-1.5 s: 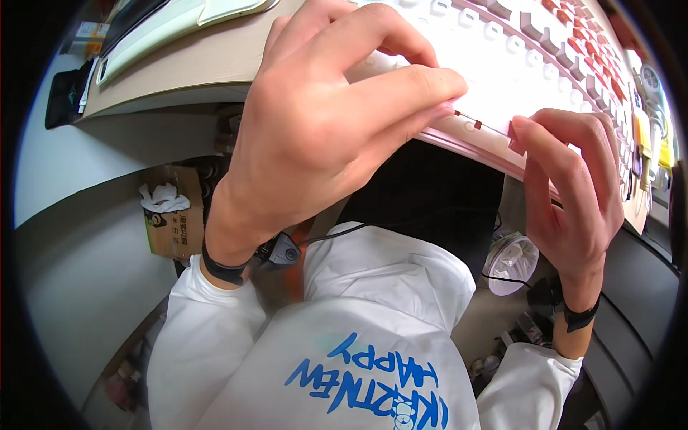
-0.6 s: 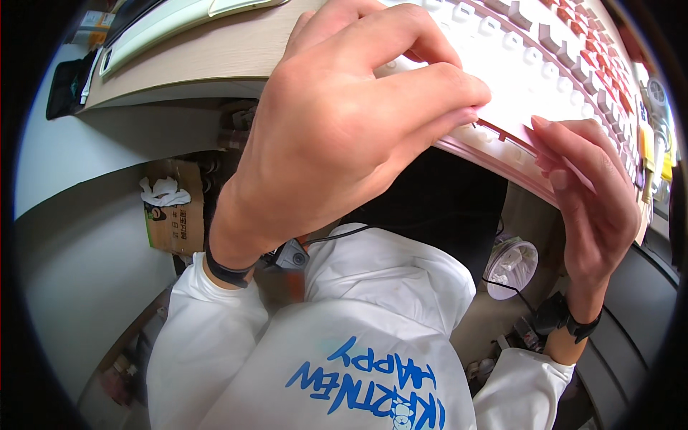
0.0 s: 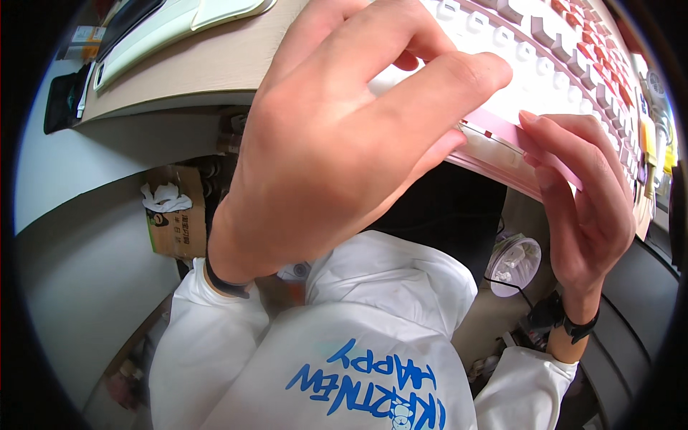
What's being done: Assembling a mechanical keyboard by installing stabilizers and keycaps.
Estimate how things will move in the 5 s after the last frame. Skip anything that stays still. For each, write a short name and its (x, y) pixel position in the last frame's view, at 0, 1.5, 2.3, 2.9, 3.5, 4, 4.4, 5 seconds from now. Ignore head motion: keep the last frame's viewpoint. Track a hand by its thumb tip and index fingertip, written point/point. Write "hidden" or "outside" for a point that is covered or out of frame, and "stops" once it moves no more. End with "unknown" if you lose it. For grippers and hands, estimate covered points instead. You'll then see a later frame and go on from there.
pink spacebar keycap: (518, 137) (506, 140) (504, 142) (494, 133) (498, 135) (500, 130) (499, 132) (493, 129)
left hand: (424, 119)/(486, 77) (423, 113)/(453, 90) (423, 112)/(457, 89) (409, 111)/(443, 88) (409, 114)/(444, 84) (400, 101)/(435, 69) (408, 112)/(439, 83) (400, 107)/(426, 77)
right hand: (550, 166)/(527, 124) (537, 159)/(517, 128) (531, 159)/(518, 131) (525, 151)/(512, 121) (529, 153)/(519, 122) (530, 152)/(521, 119) (527, 154)/(517, 123) (519, 153)/(512, 119)

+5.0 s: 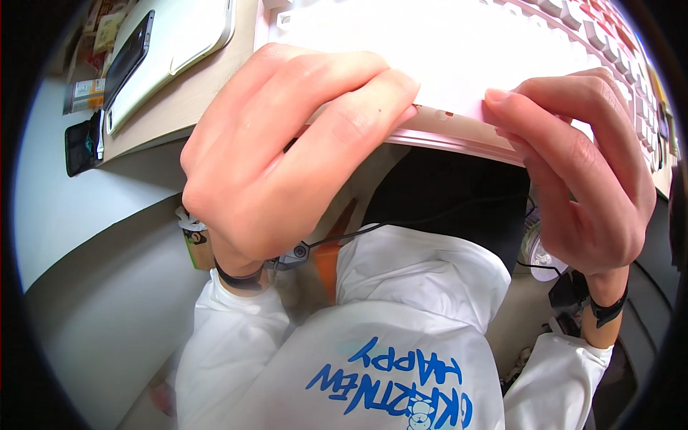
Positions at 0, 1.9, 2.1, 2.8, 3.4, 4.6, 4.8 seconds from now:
pink spacebar keycap: (480, 110) (467, 113) (466, 113) (464, 112) (466, 112) (472, 116) (473, 117)
left hand: (380, 105)/(390, 71) (367, 99)/(388, 73) (368, 98)/(388, 74) (369, 100)/(388, 77) (364, 107)/(386, 79) (372, 100)/(393, 82) (372, 98)/(395, 81)
right hand: (522, 130)/(500, 94) (507, 154)/(479, 110) (507, 152)/(480, 112) (508, 153)/(477, 109) (506, 152)/(478, 111) (520, 143)/(487, 113) (521, 145)/(489, 115)

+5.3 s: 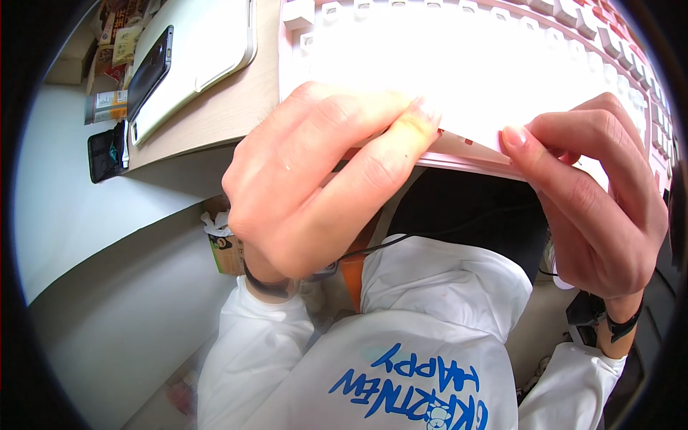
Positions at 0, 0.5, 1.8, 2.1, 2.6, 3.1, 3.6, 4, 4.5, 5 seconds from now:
pink spacebar keycap: (497, 140) (498, 138) (502, 109) (502, 108) (494, 109) (490, 113) (491, 113) stops
left hand: (405, 130)/(416, 106) (410, 130)/(431, 104) (393, 113)/(411, 87) (393, 104)/(408, 76) (395, 135)/(421, 89) (390, 124)/(420, 88) (393, 129)/(423, 86) (397, 128)/(428, 84) (394, 121)/(436, 52) (401, 124)/(429, 64)
right hand: (542, 162)/(510, 137) (545, 170)/(516, 127) (590, 138)/(576, 110) (581, 144)/(575, 117) (569, 137)/(573, 115) (566, 147)/(565, 121) (564, 147)/(570, 118) (568, 150)/(572, 121) (573, 138)/(582, 118) (569, 142)/(576, 128)

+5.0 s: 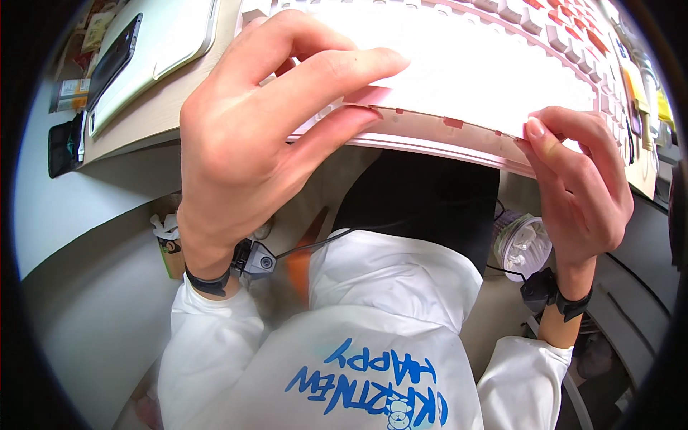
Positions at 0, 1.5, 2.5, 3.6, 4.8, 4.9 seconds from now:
pink spacebar keycap: (453, 109) (443, 109) (443, 109) (433, 105) (458, 110) (468, 116)
left hand: (356, 118)/(389, 60) (333, 115)/(361, 82) (336, 117)/(362, 78) (335, 110)/(358, 78) (356, 117)/(390, 87) (357, 118)/(396, 84)
right hand: (524, 140)/(532, 126) (517, 143)/(522, 124) (523, 139)/(522, 126) (516, 141)/(517, 133) (532, 150)/(542, 152) (541, 153)/(551, 156)

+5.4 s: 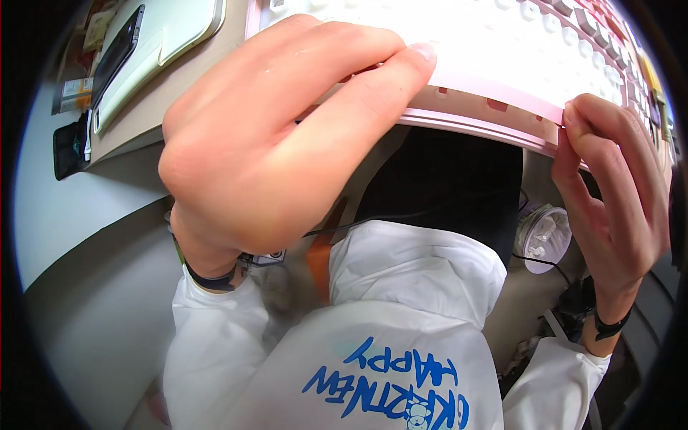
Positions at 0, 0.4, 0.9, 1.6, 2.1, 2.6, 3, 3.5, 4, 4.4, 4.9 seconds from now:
pink spacebar keycap: (498, 90) (487, 90) (485, 89) (480, 88) (490, 85) (490, 87) (489, 85) (486, 91) (488, 81) (491, 75) (445, 105)
left hand: (365, 83)/(406, 52) (362, 80)/(404, 54) (343, 84)/(387, 50) (345, 85)/(392, 53) (351, 78)/(398, 49) (355, 76)/(402, 54) (347, 69)/(397, 52) (361, 98)/(404, 57) (358, 85)/(392, 47) (347, 72)/(387, 34) (308, 106)/(353, 80)
right hand: (569, 140)/(574, 129) (560, 141)/(561, 128) (558, 144)/(561, 133) (558, 141)/(562, 134) (562, 138)/(568, 133) (565, 135)/(570, 131) (563, 130)/(571, 128) (568, 134)/(572, 120) (567, 116)/(568, 98) (567, 105)/(563, 86) (539, 139)/(541, 124)

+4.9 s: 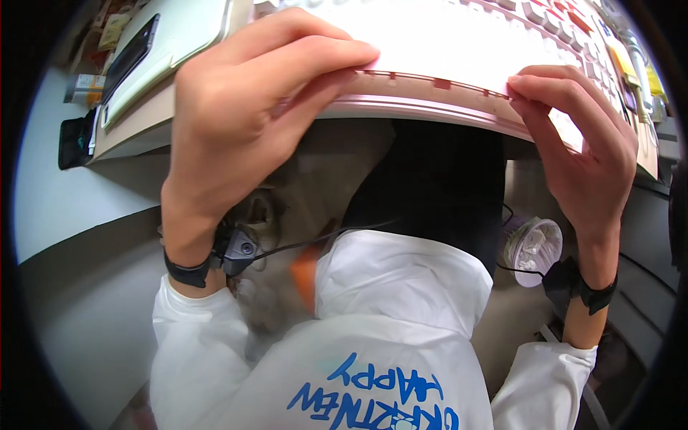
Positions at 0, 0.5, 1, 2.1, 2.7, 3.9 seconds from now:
pink spacebar keycap: (443, 73) (472, 62) (466, 63) (465, 59) (463, 64) (466, 68)
left hand: (328, 77)/(368, 52) (371, 60)/(408, 40) (369, 64)/(405, 41) (361, 57)/(392, 36) (362, 67)/(386, 48) (373, 79)/(382, 74)
right hand: (525, 103)/(524, 87) (544, 98)/(541, 80) (540, 96)/(537, 80) (539, 93)/(530, 71) (535, 97)/(530, 79) (537, 113)/(533, 96)

